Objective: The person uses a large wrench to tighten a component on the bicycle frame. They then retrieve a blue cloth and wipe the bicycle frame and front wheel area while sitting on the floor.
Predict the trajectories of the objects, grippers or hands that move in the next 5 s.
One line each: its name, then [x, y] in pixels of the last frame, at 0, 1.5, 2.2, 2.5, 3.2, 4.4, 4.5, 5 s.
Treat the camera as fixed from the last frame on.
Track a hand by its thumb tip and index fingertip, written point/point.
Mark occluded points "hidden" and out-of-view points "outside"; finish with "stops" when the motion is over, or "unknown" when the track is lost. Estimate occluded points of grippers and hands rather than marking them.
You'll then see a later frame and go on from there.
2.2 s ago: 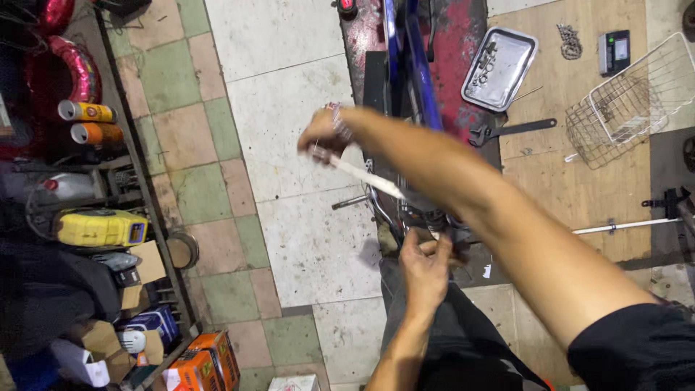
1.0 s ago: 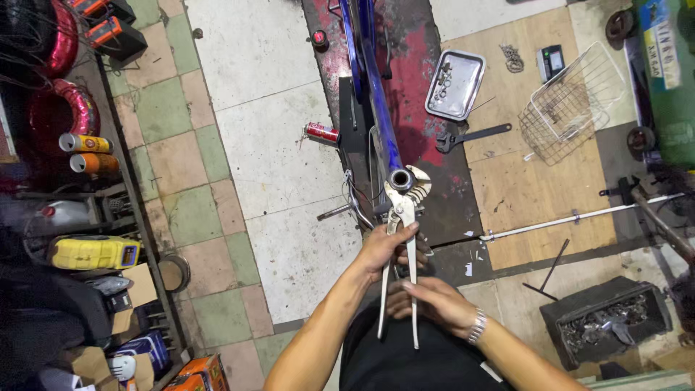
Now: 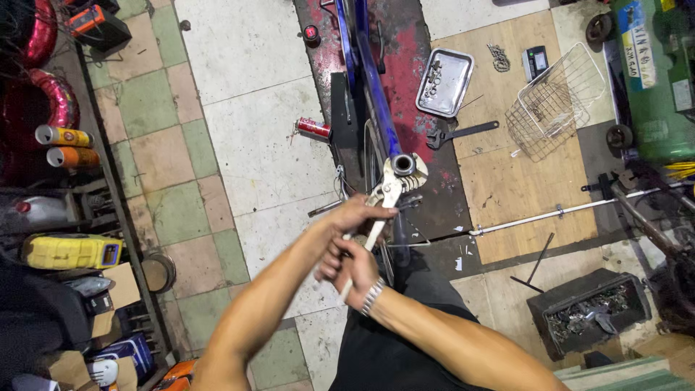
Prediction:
large silver tongue-and-groove pliers: [378, 216] [372, 217] [418, 215] [351, 215] [425, 208] [368, 210] [381, 212] [444, 192]
round metal headset nut: [403, 164] [390, 172] [391, 169] [387, 170] [389, 174] [393, 165] [389, 161] [391, 175]
left hand: [393, 211]/[389, 214] [386, 221]/[380, 227] [430, 208]/[430, 219] [368, 217]/[362, 223] [437, 198]/[436, 207] [385, 209]/[376, 215] [398, 209]/[389, 218] [447, 176]/[455, 186]
right hand: [336, 238]/[337, 252] [326, 257]/[329, 269] [427, 265]/[423, 280] [309, 233]/[298, 231] [450, 265]/[466, 269] [325, 236]/[327, 248] [349, 255]/[351, 263] [480, 222]/[496, 235]

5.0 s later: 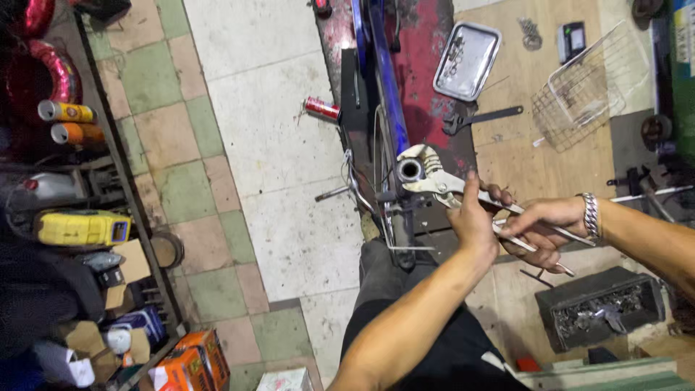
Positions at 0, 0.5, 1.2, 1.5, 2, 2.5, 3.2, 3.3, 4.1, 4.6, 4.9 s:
large silver tongue-and-groove pliers: [469, 197] [366, 222] [387, 239] [469, 218] [472, 211] [466, 216] [504, 213] [516, 232] [471, 214] [392, 213] [372, 194]
round metal headset nut: [409, 171] [401, 173] [406, 180] [416, 190] [420, 170] [428, 162] [422, 151] [417, 160] [411, 146] stops
left hand: [474, 179]/[483, 191] [386, 230]/[380, 234] [408, 238]/[398, 245] [480, 204]/[487, 212] [479, 207]/[486, 220] [434, 184]/[435, 142] [422, 180]/[427, 152] [419, 180]/[418, 154] [415, 138]/[399, 123] [405, 171]/[404, 183] [399, 151]/[397, 165]
right hand: [509, 234]/[526, 250] [323, 256]/[312, 252] [347, 281]/[351, 294] [516, 267]/[511, 281] [493, 251]/[483, 257] [473, 253]/[454, 251] [494, 259]/[472, 225] [500, 274]/[482, 238] [448, 267]/[438, 227] [351, 266]/[348, 242] [327, 227]/[338, 215]

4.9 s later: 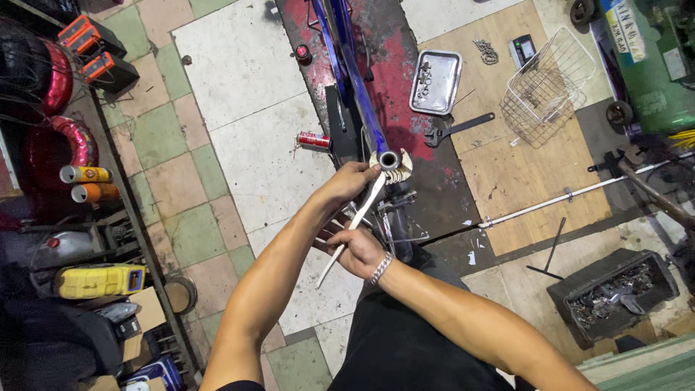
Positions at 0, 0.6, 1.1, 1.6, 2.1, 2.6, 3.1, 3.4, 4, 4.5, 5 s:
large silver tongue-and-groove pliers: [364, 206] [363, 208] [358, 207] [386, 219] [454, 194] [371, 224] [357, 215] [356, 217] [382, 231] [441, 198] [371, 227]
round metal headset nut: [389, 160] [389, 160] [395, 165] [394, 169] [402, 170] [394, 176] stops
left hand: [379, 166]/[381, 180] [383, 172]/[385, 183] [384, 172]/[386, 182] [384, 191]/[389, 201] [421, 180]/[431, 180] [383, 191]/[385, 196] [386, 189]/[386, 201] [386, 191]/[390, 198] [390, 196]/[391, 205] [411, 181]/[420, 181] [387, 195]/[389, 204]
right hand: [330, 240]/[338, 229] [326, 238]/[319, 212] [328, 212]/[321, 214] [357, 243]/[365, 256] [464, 205]/[464, 222] [347, 240]/[345, 244] [328, 218]/[323, 206] [327, 219]/[322, 208] [355, 242]/[358, 256] [457, 209]/[458, 227] [347, 243]/[343, 247]

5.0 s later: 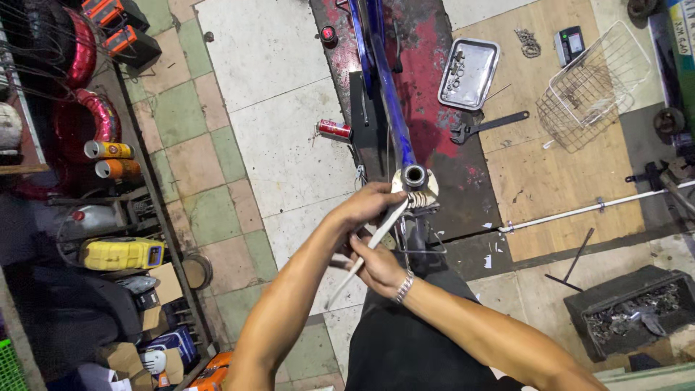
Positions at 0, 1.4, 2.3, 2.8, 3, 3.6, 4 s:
large silver tongue-and-groove pliers: [383, 226] [442, 224] [481, 237] [471, 235] [466, 234] stops
round metal headset nut: [414, 176] [403, 178] [400, 175] [402, 175] [400, 173] [395, 173] [395, 170]
left hand: [404, 195]/[405, 203] [414, 216]/[409, 221] [416, 181]/[389, 169] [419, 175]/[395, 173] [421, 182]/[398, 162] [387, 193]/[377, 173] [383, 203]/[371, 175]
right hand: [357, 239]/[353, 243] [440, 249]/[451, 260] [477, 259]/[457, 244] [467, 256]/[449, 244] stops

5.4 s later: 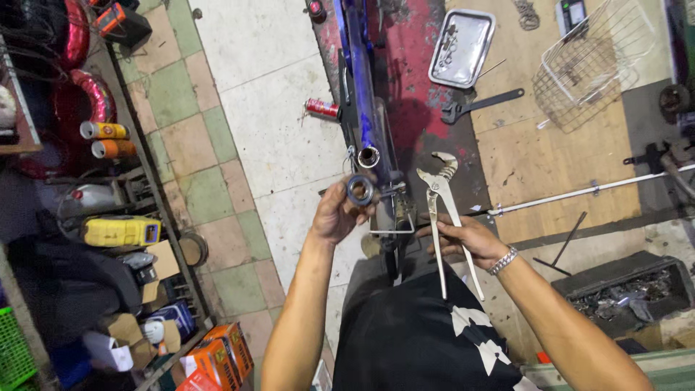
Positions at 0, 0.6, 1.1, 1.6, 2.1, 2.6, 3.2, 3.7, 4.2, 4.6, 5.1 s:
large silver tongue-and-groove pliers: [445, 213] [480, 192] [496, 198] [482, 190] [499, 212] [448, 163] [432, 155] [432, 155] [432, 155] hidden hidden
round metal headset nut: [361, 190] [366, 190] [441, 161] [422, 112] [409, 78] [409, 78] [409, 78] [409, 78] hidden hidden hidden
left hand: [339, 185]/[370, 177] [349, 190]/[367, 187] [427, 163]/[442, 168] [436, 140]/[431, 148] [441, 125]/[434, 137] [448, 184]/[450, 185] [461, 179]/[464, 181] [442, 192]/[447, 174] [420, 234]/[421, 235] [439, 220]/[440, 221] [372, 204]/[373, 208]
right hand: [438, 222]/[422, 217] [473, 203]/[461, 205] [492, 164]/[483, 176] [469, 154]/[463, 162] [480, 170]/[478, 175] [461, 143]/[451, 128] [456, 152]/[454, 143] [450, 172]/[438, 165] [472, 228]/[467, 248] [434, 192]/[428, 187] [393, 189]/[391, 186]

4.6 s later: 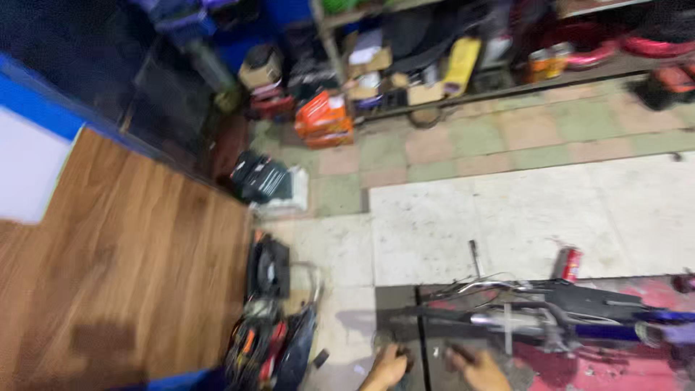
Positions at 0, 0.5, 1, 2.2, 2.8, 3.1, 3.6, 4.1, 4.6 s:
blue cloth: hidden hidden hidden outside outside [166, 53] [445, 128] [474, 129] [629, 138]
left hand: [411, 354]/[407, 353] [427, 276]/[420, 275] [420, 266]/[414, 267] [453, 171]/[451, 172] outside [294, 32]/[293, 34] [418, 109]/[417, 121] [534, 123]/[534, 124] outside
right hand: [449, 353]/[449, 343] [445, 301]/[444, 295] [431, 273]/[428, 268] [462, 193]/[457, 190] [458, 188]/[455, 182] [392, 166]/[393, 164] [433, 112]/[438, 123] [493, 148]/[513, 156] [580, 154]/[591, 169]

